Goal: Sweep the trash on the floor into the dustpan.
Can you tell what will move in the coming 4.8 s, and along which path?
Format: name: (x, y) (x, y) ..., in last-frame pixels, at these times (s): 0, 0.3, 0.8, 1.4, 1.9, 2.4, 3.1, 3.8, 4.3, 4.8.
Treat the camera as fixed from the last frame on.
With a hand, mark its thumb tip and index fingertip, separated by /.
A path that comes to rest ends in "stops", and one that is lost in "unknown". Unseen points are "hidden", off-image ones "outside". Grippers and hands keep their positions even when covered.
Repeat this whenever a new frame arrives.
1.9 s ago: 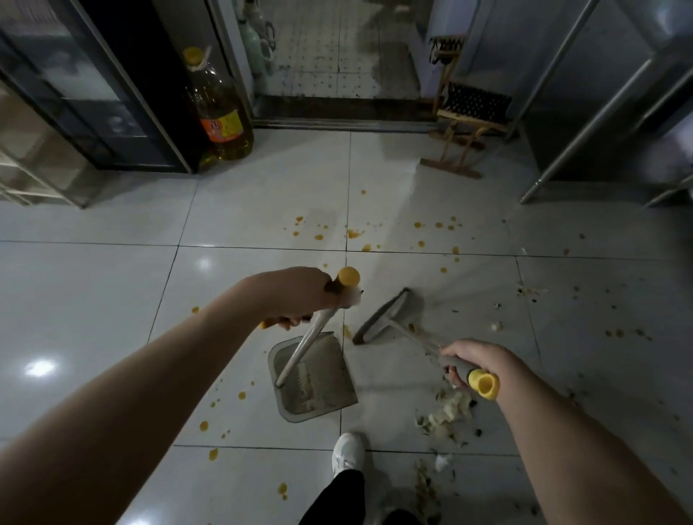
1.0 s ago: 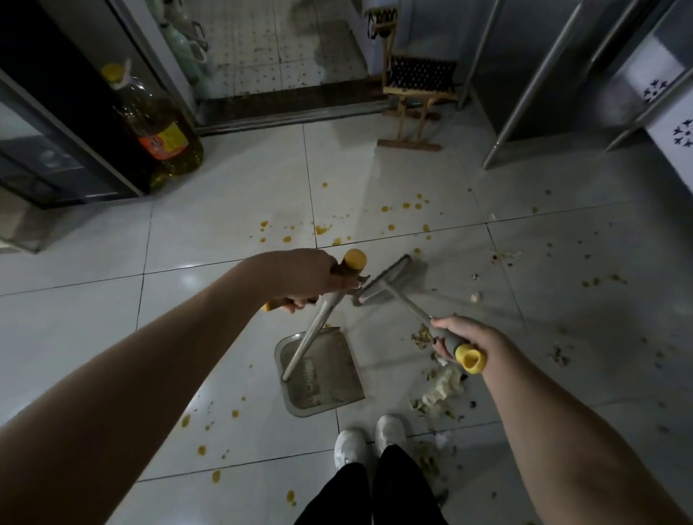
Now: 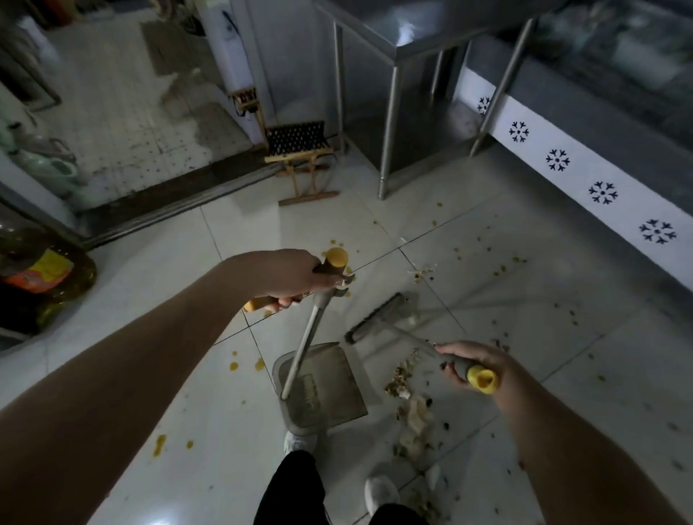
gray long-handled dustpan: (318, 384) (305, 318) (298, 251) (337, 156) (354, 126) (358, 131) (370, 159) (399, 249) (427, 239) (447, 234)
gray broom with yellow handle tip: (422, 344) (412, 343) (419, 304) (411, 203) (402, 185) (443, 238) (434, 265) (487, 405) (502, 308) (499, 349)
left hand: (342, 280)/(313, 295) (338, 238)/(316, 251) (349, 184)/(327, 191) (375, 104)/(358, 120) (384, 87)/(370, 102) (408, 98)/(393, 110) (428, 134)/(411, 140) (474, 225)/(462, 220) (494, 220)/(479, 219) (526, 226)/(505, 221)
right hand: (434, 352)/(443, 367) (425, 355)/(425, 364) (429, 319)/(429, 324) (416, 213)/(416, 218) (404, 195)/(405, 199) (448, 251)/(445, 257) (435, 277)/(427, 285) (489, 434)/(487, 443) (499, 323)/(497, 331) (498, 368)/(492, 371)

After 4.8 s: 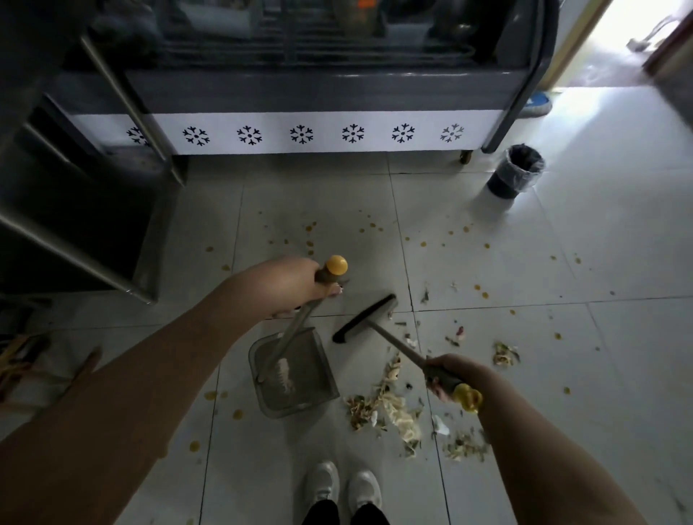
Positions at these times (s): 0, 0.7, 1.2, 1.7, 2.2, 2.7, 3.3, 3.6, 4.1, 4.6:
gray long-handled dustpan: (292, 370) (362, 348) (438, 301) (474, 305) (477, 324) (503, 354) (552, 342) (551, 346) (524, 366) (476, 381)
gray broom with yellow handle tip: (409, 353) (473, 332) (498, 303) (525, 336) (527, 354) (612, 371) (626, 390) (624, 398) (620, 402) (530, 398)
left hand: (342, 286)/(318, 294) (412, 263)/(381, 264) (474, 231)/(442, 236) (527, 229)/(483, 238) (528, 241)/(485, 243) (572, 250)/(528, 251) (615, 251)/(567, 256) (616, 264)/(566, 264) (593, 265)/(545, 271) (541, 285)/(494, 294)
right hand: (425, 368)/(427, 377) (489, 350)/(490, 360) (507, 317)/(506, 325) (536, 351)/(540, 356) (536, 366)/(540, 377) (632, 395)/(640, 405) (641, 429)/(639, 425) (626, 433)/(632, 437) (646, 433)/(651, 440) (563, 453)/(560, 428)

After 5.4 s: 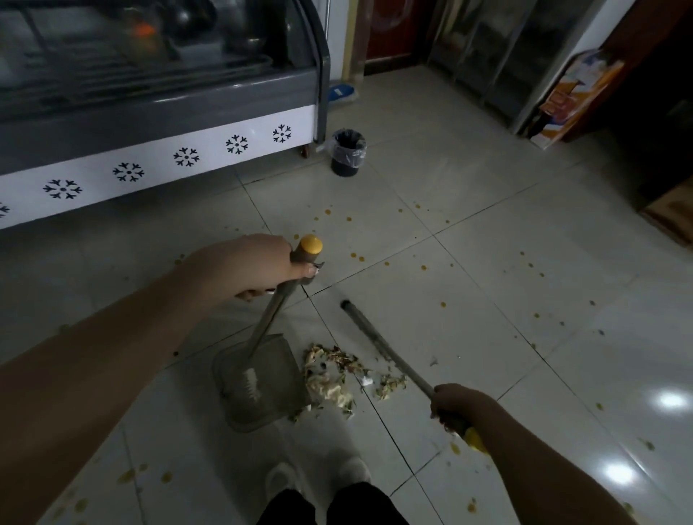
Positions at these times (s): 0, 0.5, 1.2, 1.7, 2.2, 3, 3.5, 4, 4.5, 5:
gray long-handled dustpan: (259, 381) (366, 418) (459, 451) (437, 478) outside (438, 520) outside outside outside outside
gray broom with yellow handle tip: (412, 375) (488, 370) (472, 387) (488, 376) (419, 422) (505, 368) (490, 410) (491, 403) (442, 440) (432, 481)
pile of food scraps and tissue: (332, 378) (332, 378) (332, 378) (332, 378) (331, 389) (343, 400) (343, 400) (343, 400) (334, 423) (308, 374)
left hand: (316, 267)/(286, 281) (382, 307)/(353, 318) (455, 337)/(420, 351) (433, 355)/(405, 378) (360, 393)/(335, 420) (419, 390)/(388, 414) (448, 430)/(426, 461) outside outside outside
right hand: (438, 419)/(438, 411) (511, 409)/(509, 404) (469, 418)/(466, 421) (497, 409)/(503, 414) (443, 438)/(447, 442) (530, 399)/(528, 396) (499, 418)/(505, 421) (508, 410)/(516, 417) (460, 441)/(465, 442) (449, 458)/(459, 459)

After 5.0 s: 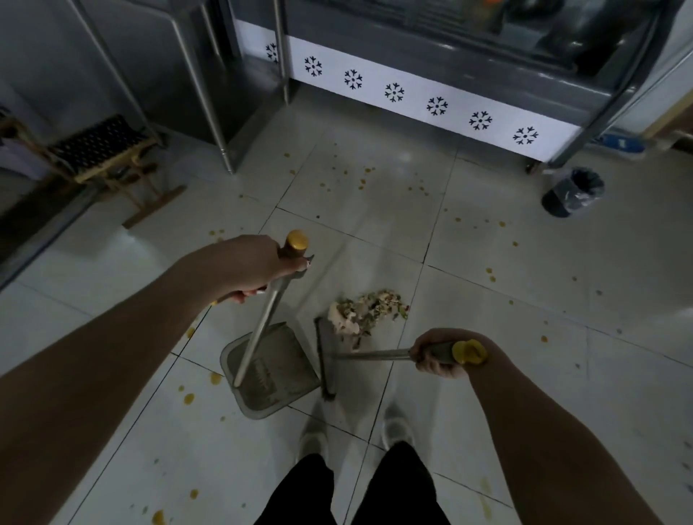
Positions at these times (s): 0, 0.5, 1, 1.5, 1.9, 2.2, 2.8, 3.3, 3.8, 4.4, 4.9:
gray long-handled dustpan: (269, 368) (385, 367) (462, 406) (478, 399) (492, 322) (485, 299) (463, 302) (464, 305) (476, 305) (468, 312) (470, 317)
gray broom with yellow handle tip: (388, 355) (477, 309) (494, 315) (485, 280) (461, 240) (465, 260) (464, 289) (480, 280) (502, 266) (475, 311) (488, 294)
pile of food scraps and tissue: (363, 314) (363, 314) (363, 314) (363, 314) (363, 314) (363, 314) (429, 293) (436, 310) (484, 292) (474, 302) (472, 315)
left hand: (306, 260)/(280, 283) (365, 252)/(347, 279) (406, 293)/(396, 326) (434, 297)/(417, 326) (452, 259)/(449, 286) (441, 249)/(439, 275) (444, 254)/(423, 276) (444, 244)/(421, 265) (457, 250)/(439, 273) (450, 259)/(428, 284) (442, 261)/(425, 287)
right hand: (413, 361)/(419, 364) (494, 309)/(504, 304) (521, 295)/(525, 298) (503, 280)/(510, 279) (478, 255)/(472, 252) (492, 274)/(485, 273) (485, 303)/(489, 300) (496, 280)/(504, 274) (518, 277)/(517, 279) (486, 322)/(495, 316) (502, 297)/(512, 289)

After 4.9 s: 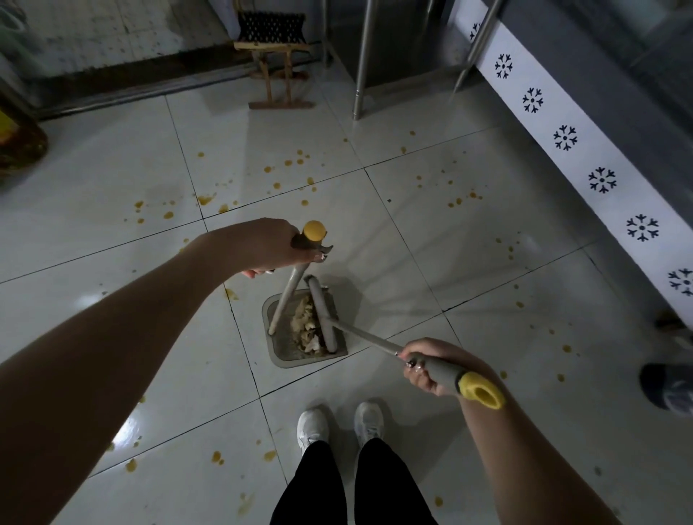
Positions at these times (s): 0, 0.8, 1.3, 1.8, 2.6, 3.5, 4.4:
gray long-handled dustpan: (301, 326) (293, 341) (290, 345) (278, 355) (276, 385) (316, 490) (321, 418)
gray broom with yellow handle tip: (384, 344) (376, 346) (363, 360) (367, 348) (384, 355) (417, 336) (394, 336)
pile of food scraps and tissue: (306, 326) (312, 334) (316, 333) (316, 336) (317, 339) (296, 395) (317, 361)
left hand: (322, 253)/(290, 264) (299, 272)/(265, 288) (273, 279)/(246, 300) (263, 295)/(235, 316) (238, 326)/(215, 347) (272, 389)/(247, 423) (288, 351)/(273, 393)
right hand: (397, 361)/(409, 361) (385, 360)/(392, 362) (363, 370)/(368, 369) (377, 363)/(385, 369) (392, 357)/(400, 367) (428, 345)/(436, 351) (411, 338)/(421, 344)

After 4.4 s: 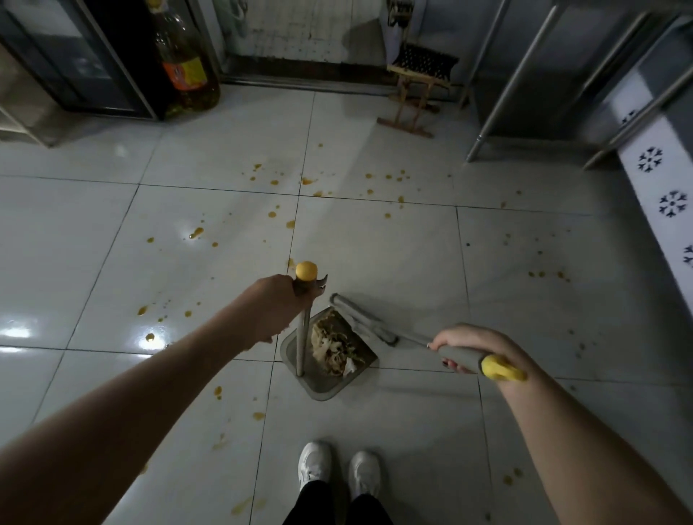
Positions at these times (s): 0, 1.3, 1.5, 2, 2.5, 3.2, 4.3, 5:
gray long-handled dustpan: (325, 352) (316, 363) (312, 367) (298, 376) (215, 419) (182, 383) (162, 407) (163, 426)
gray broom with yellow handle tip: (417, 339) (409, 364) (426, 356) (412, 355) (354, 340) (309, 332) (307, 368) (334, 389)
pile of food scraps and tissue: (337, 347) (321, 365) (318, 366) (309, 380) (229, 417) (191, 383) (176, 404) (174, 428)
left hand: (324, 285)/(297, 311) (316, 292)/(286, 316) (314, 297)/(284, 321) (290, 302)/(265, 330) (204, 291)/(184, 323) (188, 249)/(159, 284) (174, 275)/(144, 308) (175, 282)/(144, 320)
right hand: (432, 348)/(439, 357) (424, 368)/(433, 376) (448, 359)/(462, 369) (421, 358)/(432, 370) (362, 346)/(369, 354) (314, 348)/(317, 352) (324, 366)/(336, 373) (350, 380)/(359, 384)

